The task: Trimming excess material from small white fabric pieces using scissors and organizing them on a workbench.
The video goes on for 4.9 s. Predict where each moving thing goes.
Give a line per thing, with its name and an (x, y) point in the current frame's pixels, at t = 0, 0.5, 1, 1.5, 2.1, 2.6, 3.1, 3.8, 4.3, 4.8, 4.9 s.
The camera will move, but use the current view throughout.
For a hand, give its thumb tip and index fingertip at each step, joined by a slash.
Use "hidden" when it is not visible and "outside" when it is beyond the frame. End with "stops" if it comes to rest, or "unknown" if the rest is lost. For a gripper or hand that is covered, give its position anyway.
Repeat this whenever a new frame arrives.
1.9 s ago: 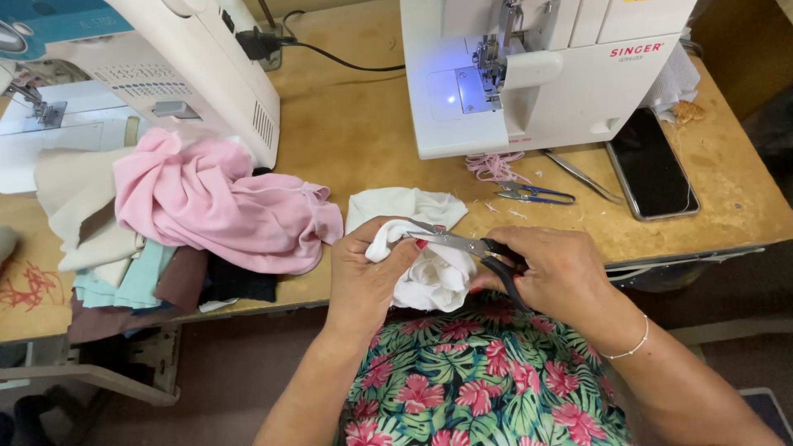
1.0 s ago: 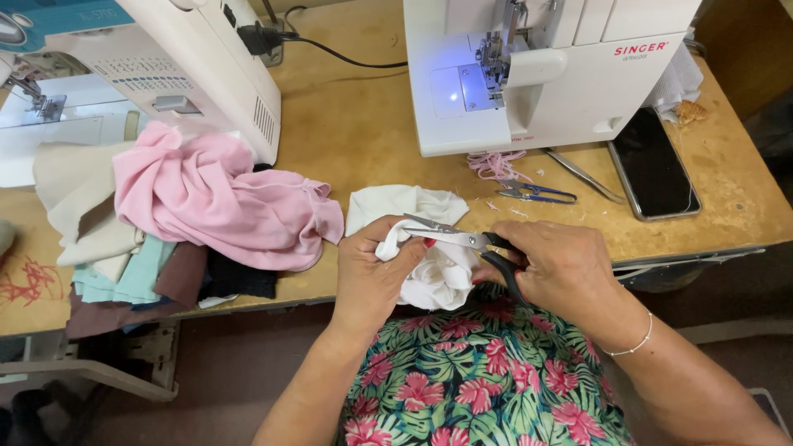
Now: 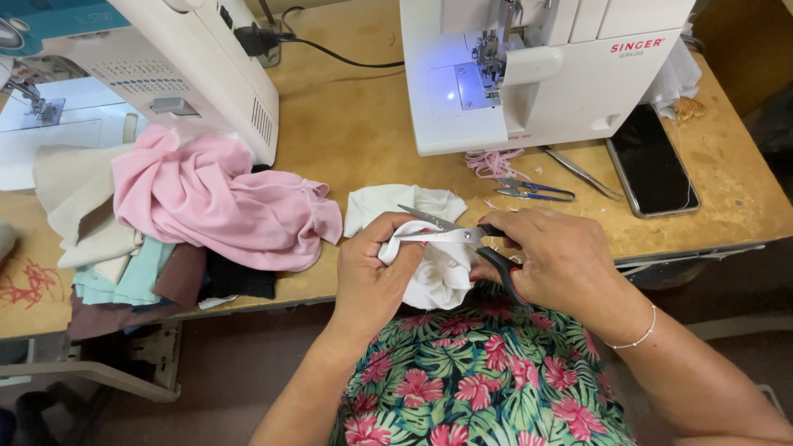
black and red handled scissors: (471, 235) (472, 238) (481, 237) (468, 242) (481, 240) (480, 240) (477, 240) (482, 243) (480, 245) (484, 241) (490, 236)
left hand: (421, 232)/(432, 224) (425, 232)/(432, 229) (420, 234)/(424, 228) (424, 236)/(423, 232) (424, 241)/(428, 235) (425, 240)/(432, 235) (427, 247)/(435, 240) (441, 252)/(446, 248) (440, 259)/(444, 250) (434, 257)/(444, 251) (434, 259)/(440, 226)
right hand: (467, 264)/(485, 224) (468, 269)/(490, 233) (480, 262)/(496, 230) (463, 272)/(482, 232) (478, 268)/(498, 231) (478, 278)/(493, 231) (477, 271)/(493, 232) (480, 282)/(492, 230) (484, 270)/(496, 232) (504, 256)/(502, 223) (492, 257)/(502, 217)

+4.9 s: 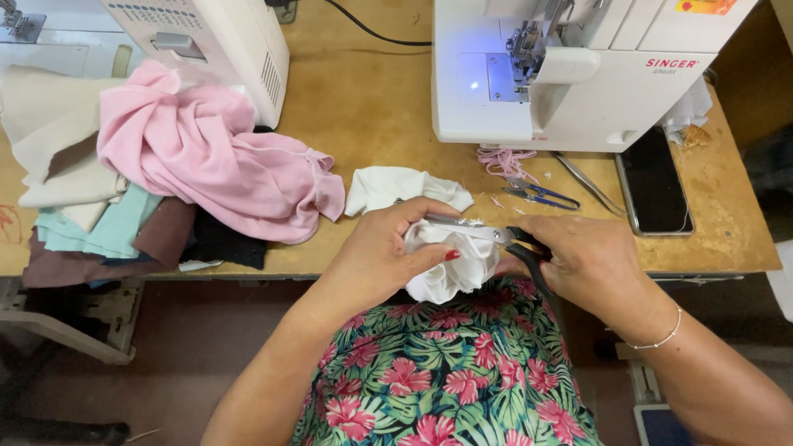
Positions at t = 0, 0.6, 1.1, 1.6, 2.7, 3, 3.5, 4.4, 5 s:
black and red handled scissors: (499, 235) (518, 219) (519, 219) (505, 218) (485, 233) (481, 232) (487, 234) (485, 233) (491, 228)
small white fabric piece: (451, 264) (447, 252) (438, 242) (437, 242) (438, 264) stops
left hand: (448, 251)/(457, 218) (402, 238)/(410, 214) (381, 217)/(401, 220) (428, 195)/(433, 168) (450, 223)/(447, 211) (445, 225)/(444, 212) (447, 225)/(448, 216) (451, 235)/(451, 225) (441, 220)/(450, 211)
right hand: (498, 257)/(514, 217) (505, 258)/(541, 230) (511, 246)/(532, 218) (499, 247)/(517, 215) (477, 262)/(497, 219) (472, 268)/(494, 227) (478, 272)/(502, 232) (482, 262)/(499, 224) (485, 269)/(504, 216)

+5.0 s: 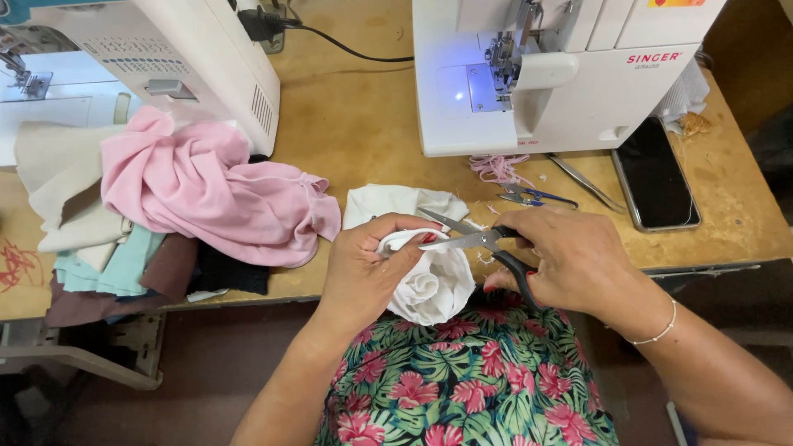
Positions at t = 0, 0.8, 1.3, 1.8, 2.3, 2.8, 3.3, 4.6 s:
black and red handled scissors: (486, 237) (482, 238) (486, 236) (480, 240) (490, 237) (475, 236) (478, 236) (485, 195)
left hand: (429, 235)/(438, 226) (435, 238)/(439, 235) (429, 235)/(435, 229) (430, 240)/(433, 237) (428, 237)/(437, 229) (437, 248)/(437, 240) (441, 249)/(439, 241) (390, 263)/(386, 258)
right hand: (483, 279)/(498, 224) (481, 265)/(497, 227) (485, 277)/(501, 224) (474, 279)/(495, 232) (492, 263)/(504, 225) (481, 267)/(492, 216) (481, 267)/(496, 222) (455, 241)/(458, 202)

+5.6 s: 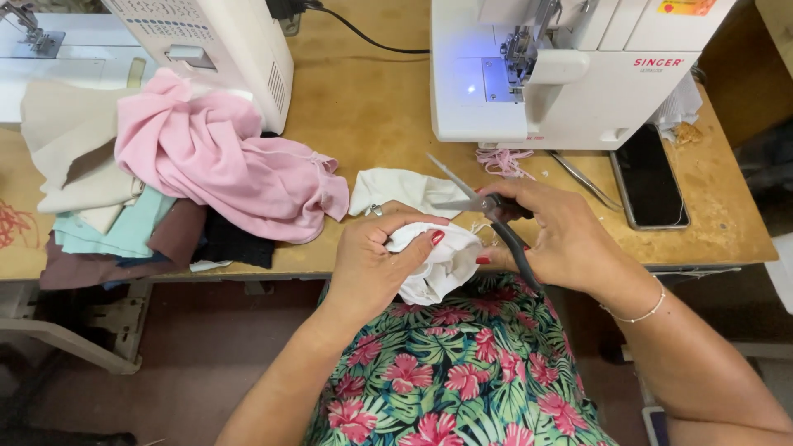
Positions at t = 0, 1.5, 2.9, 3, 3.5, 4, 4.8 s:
black and red handled scissors: (483, 203) (482, 232) (485, 229) (490, 220) (476, 205) (442, 189) (429, 192)
small blue thread snips: (537, 193) (537, 193) (537, 193) (537, 193) (537, 193) (537, 193) (517, 239)
left hand: (439, 236)/(445, 221) (443, 238)/(442, 228) (449, 236)/(451, 230) (450, 235)/(454, 228) (438, 243)/(445, 228) (422, 259)/(426, 256) (434, 251)/(436, 241)
right hand: (477, 254)/(481, 191) (489, 253)/(502, 219) (493, 245)/(505, 214) (489, 240)/(502, 212) (499, 250)/(495, 186) (478, 192)/(470, 163) (498, 253)/(496, 244)

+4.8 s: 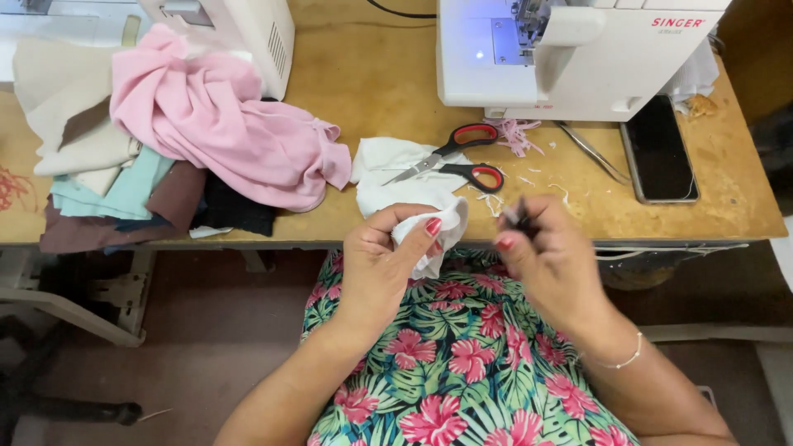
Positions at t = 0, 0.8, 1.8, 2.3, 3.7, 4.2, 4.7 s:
small white fabric piece: (429, 235) (425, 241) (430, 240) (428, 241) (427, 241) (426, 239) (419, 250)
small blue thread snips: (522, 221) (473, 238) (474, 238) (474, 238) (472, 238) (476, 230) (486, 227)
left hand: (437, 225)/(440, 216) (435, 233)/(443, 225) (438, 236)/(446, 226) (437, 239)/(446, 230) (433, 239)/(445, 229) (438, 243)/(448, 233) (441, 255)/(442, 240)
right hand: (503, 230)/(500, 221) (452, 240)/(450, 250) (455, 243)/(451, 259) (453, 244)/(450, 261) (452, 242)/(448, 260) (461, 236)/(451, 255) (445, 239)/(453, 228)

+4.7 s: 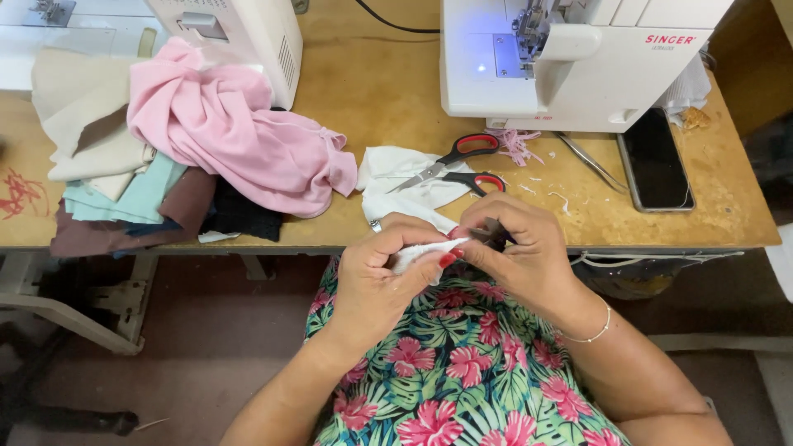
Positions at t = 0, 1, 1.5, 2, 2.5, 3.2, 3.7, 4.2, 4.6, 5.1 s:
small white fabric piece: (425, 253) (415, 224) (414, 225) (416, 224) (414, 225) (435, 235) (418, 237) (419, 256) (416, 257) (421, 253)
small blue thread snips: (488, 234) (472, 253) (472, 250) (473, 249) (474, 251) (515, 237) (457, 278) (478, 240) (495, 268) (511, 265)
left hand: (446, 257)/(447, 243) (413, 247)/(422, 270) (416, 247)/(421, 274) (423, 248)/(423, 274) (422, 247)/(426, 275) (415, 250)/(428, 275) (431, 244)/(417, 256) (434, 258)/(425, 264) (429, 266)/(430, 265) (433, 260)/(428, 260)
right hand: (450, 243)/(458, 232) (459, 251)/(454, 255) (457, 249)/(452, 250) (459, 245)/(452, 248) (459, 246)/(451, 251) (475, 228)/(481, 227) (431, 273)/(436, 259) (461, 240)/(457, 237) (446, 251)/(436, 242) (472, 232)/(471, 235)

